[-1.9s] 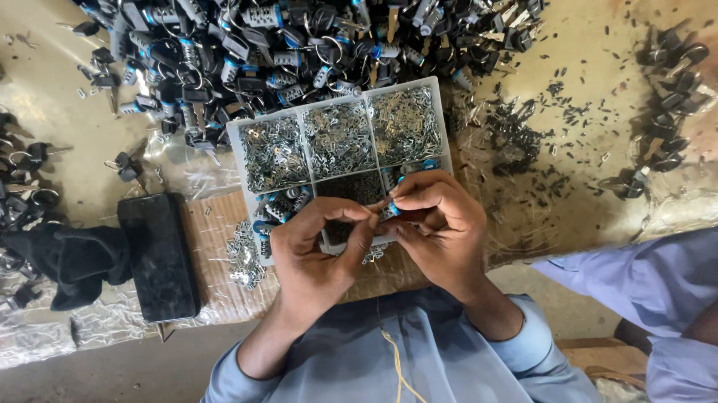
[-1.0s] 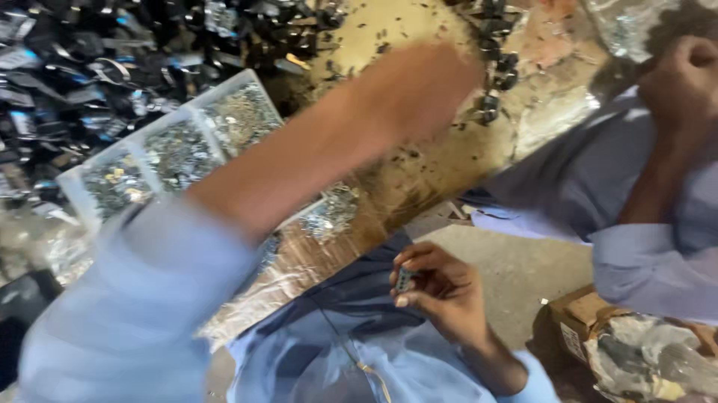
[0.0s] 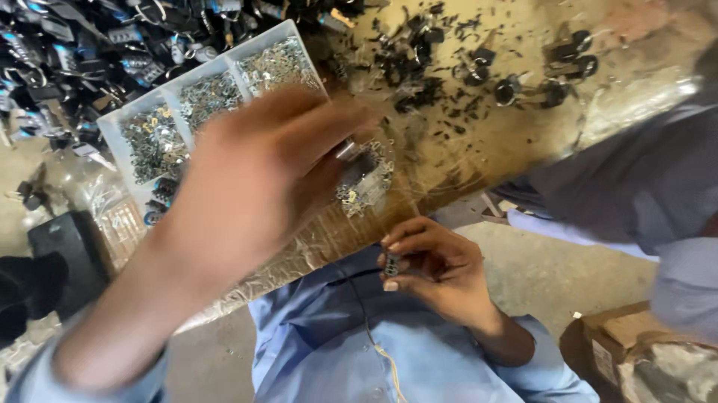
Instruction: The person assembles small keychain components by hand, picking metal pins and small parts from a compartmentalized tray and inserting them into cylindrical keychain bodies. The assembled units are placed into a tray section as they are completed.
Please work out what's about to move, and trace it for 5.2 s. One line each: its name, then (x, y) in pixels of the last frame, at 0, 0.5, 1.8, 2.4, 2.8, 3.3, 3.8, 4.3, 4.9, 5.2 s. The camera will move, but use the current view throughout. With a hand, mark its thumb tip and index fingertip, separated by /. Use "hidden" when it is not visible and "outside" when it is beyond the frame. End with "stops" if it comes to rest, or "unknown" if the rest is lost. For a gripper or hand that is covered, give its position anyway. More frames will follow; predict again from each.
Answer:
grey lock cylinder with blue cap: (392, 263) (389, 257) (439, 186) (345, 305) (366, 300) (369, 289) (343, 296) (311, 315) (311, 317) (315, 312)
pair of black-headed keys on a ring: (352, 160) (239, 300) (394, 204) stops
left hand: (334, 164)/(352, 132) (232, 296)/(240, 266) (311, 271)/(308, 255) (316, 272)/(302, 236) (321, 278)/(315, 250) (324, 294)/(326, 274) (316, 294)/(302, 287) (269, 353)/(260, 324) (238, 289)/(195, 269) (262, 280)/(207, 258)
right hand: (389, 283)/(393, 253) (391, 279)/(390, 245) (432, 206)/(450, 167) (351, 330)/(343, 289) (368, 327)/(366, 284) (370, 319)/(370, 273) (346, 320)/(340, 280) (326, 333)/(308, 308) (321, 335)/(298, 299) (321, 332)/(304, 298)

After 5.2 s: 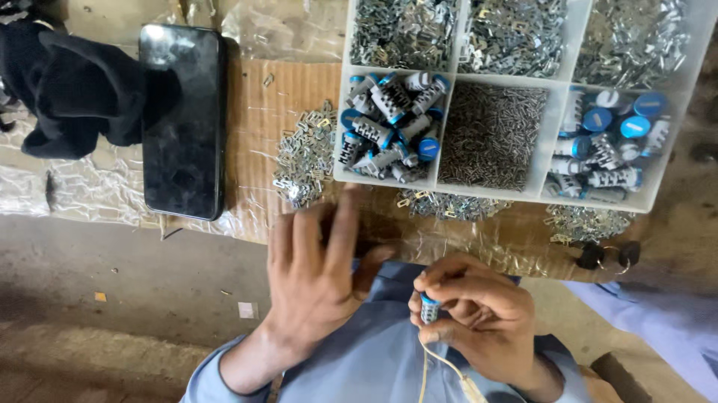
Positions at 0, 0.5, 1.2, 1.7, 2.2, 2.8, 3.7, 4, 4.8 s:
grey lock cylinder with blue cap: (430, 308) (459, 318) (464, 326) (506, 321) (463, 303) (426, 295) (442, 319) (455, 319) (483, 326)
left hand: (387, 242)/(346, 187) (379, 290)/(391, 293) (443, 325)/(465, 315) (450, 276)/(459, 236) (414, 312)/(414, 302) (405, 311)/(408, 296) (351, 263)/(351, 245) (409, 306)/(413, 304) (483, 331)/(487, 296)
right hand: (422, 328)/(429, 289) (453, 337)/(469, 296) (457, 344)/(467, 309) (491, 336)/(514, 300) (457, 324)/(469, 280) (422, 318)/(427, 275) (439, 343)/(445, 297) (451, 344)/(461, 297) (481, 356)/(493, 311)

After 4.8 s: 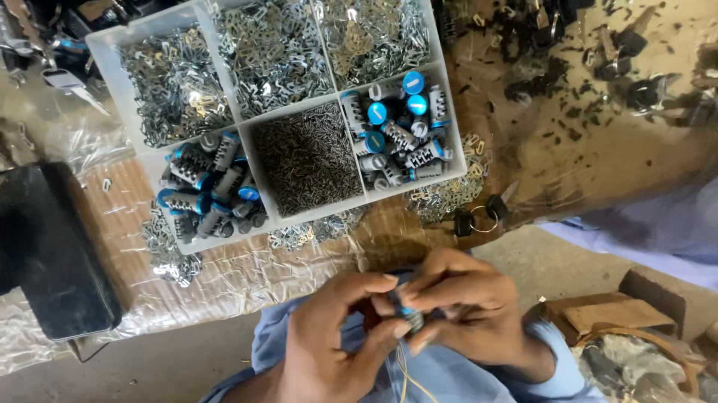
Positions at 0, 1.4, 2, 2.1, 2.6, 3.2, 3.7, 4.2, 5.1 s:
grey lock cylinder with blue cap: (411, 317) (409, 302) (424, 306) (462, 290) (429, 294) (445, 334) (485, 261) (370, 324) (354, 276)
pair of black-headed keys on a ring: (482, 217) (482, 217) (482, 217) (482, 217) (482, 217) (482, 217) (318, 297) (321, 368) (256, 360)
left hand: (403, 324)/(395, 290) (391, 315)/(387, 309) (405, 305)/(406, 270) (413, 264)/(408, 219) (349, 276)/(352, 265) (439, 345)/(428, 294) (391, 303)/(373, 277) (346, 338)/(330, 339) (277, 349)/(266, 316)
right hand: (420, 346)/(412, 299) (409, 324)/(408, 277) (428, 329)/(426, 286) (448, 310)/(456, 270) (424, 320)/(429, 275) (460, 359)/(448, 312) (503, 260)/(500, 251) (386, 312)/(376, 321) (388, 263)/(374, 249)

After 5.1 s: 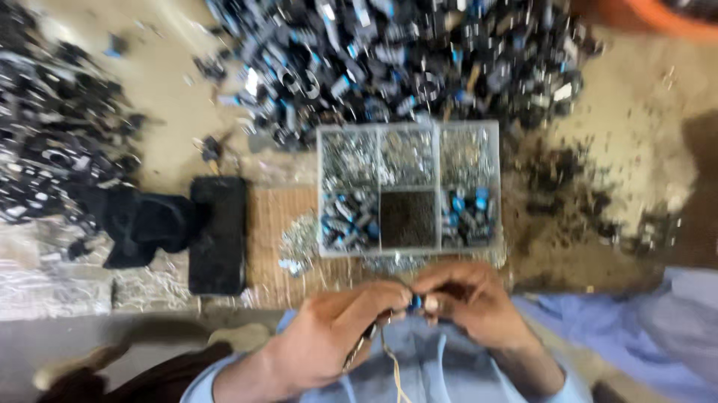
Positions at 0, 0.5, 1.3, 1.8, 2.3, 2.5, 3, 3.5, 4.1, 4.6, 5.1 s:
grey lock cylinder with blue cap: hidden hidden (455, 215) (441, 226) (441, 237) (441, 235) (458, 223) (446, 234) (440, 236) (449, 223) (440, 234)
left hand: (378, 331)/(391, 305) (372, 324)/(397, 289) (406, 222)/(398, 223) (425, 234)/(427, 223) (427, 232)/(414, 225) (420, 234)/(409, 227) (412, 228)/(415, 220) (435, 234)/(434, 225) (437, 232)/(432, 228) (420, 220)/(412, 219) (433, 230)/(428, 222)
right hand: (429, 304)/(422, 292) (452, 269)/(458, 247) (453, 232)/(458, 199) (437, 241)/(451, 207) (433, 247)/(451, 223) (432, 248)/(451, 220) (449, 238)/(468, 211) (441, 246)/(456, 218) (432, 247)/(449, 229) (442, 239)/(458, 207) (436, 245)/(452, 222)

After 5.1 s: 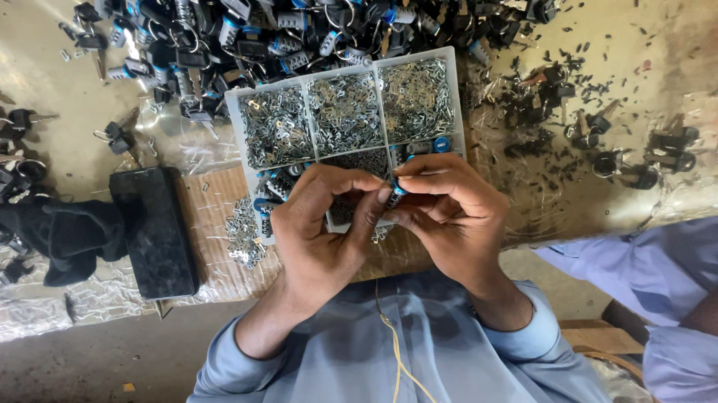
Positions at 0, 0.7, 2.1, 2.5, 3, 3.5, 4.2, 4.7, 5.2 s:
grey lock cylinder with blue cap: (395, 195) (412, 176) (399, 189) (390, 199) (416, 181) (398, 196) (399, 188) (389, 207) (411, 181)
left hand: (380, 193)/(371, 185) (366, 184)/(356, 183) (376, 199)/(371, 187) (379, 210)/(368, 198) (367, 192)/(366, 185) (383, 199)/(373, 195) (377, 204)/(365, 194) (384, 214)/(361, 195) (371, 181)/(361, 181)
right hand: (393, 207)/(405, 178) (408, 195)/(418, 159) (395, 205)/(409, 172) (395, 206)/(398, 188) (413, 199)/(428, 157) (397, 212)/(406, 186) (399, 207)/(407, 173) (391, 213)/(389, 195) (407, 198)/(418, 165)

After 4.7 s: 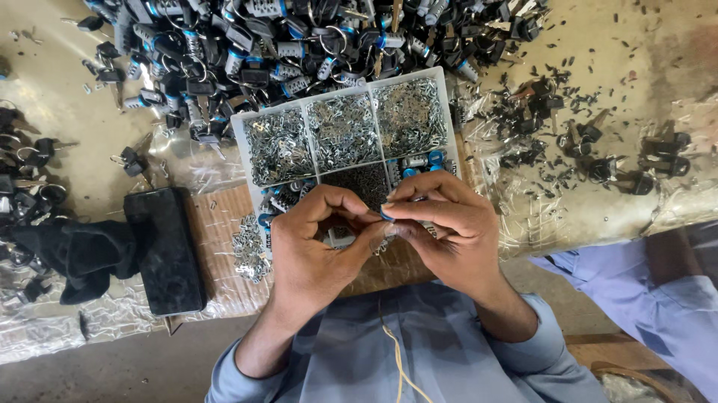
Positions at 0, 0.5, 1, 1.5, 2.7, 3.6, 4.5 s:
grey lock cylinder with blue cap: (388, 219) (408, 193) (398, 207) (410, 189) (398, 197) (460, 294) (510, 277)
pair of black-headed keys on a ring: hidden hidden hidden hidden hidden (535, 196) (482, 246)
left hand: (383, 226)/(361, 209) (370, 195)/(360, 195) (381, 215)/(371, 206) (359, 196)/(360, 186) (359, 201)/(359, 190) (536, 218)/(529, 204) (370, 294)/(379, 285)
right hand: (391, 225)/(387, 207) (405, 210)/(414, 178) (395, 220)/(404, 195) (408, 208)/(416, 176) (394, 214)/(406, 178) (455, 310)/(468, 288) (496, 291)/(520, 260)

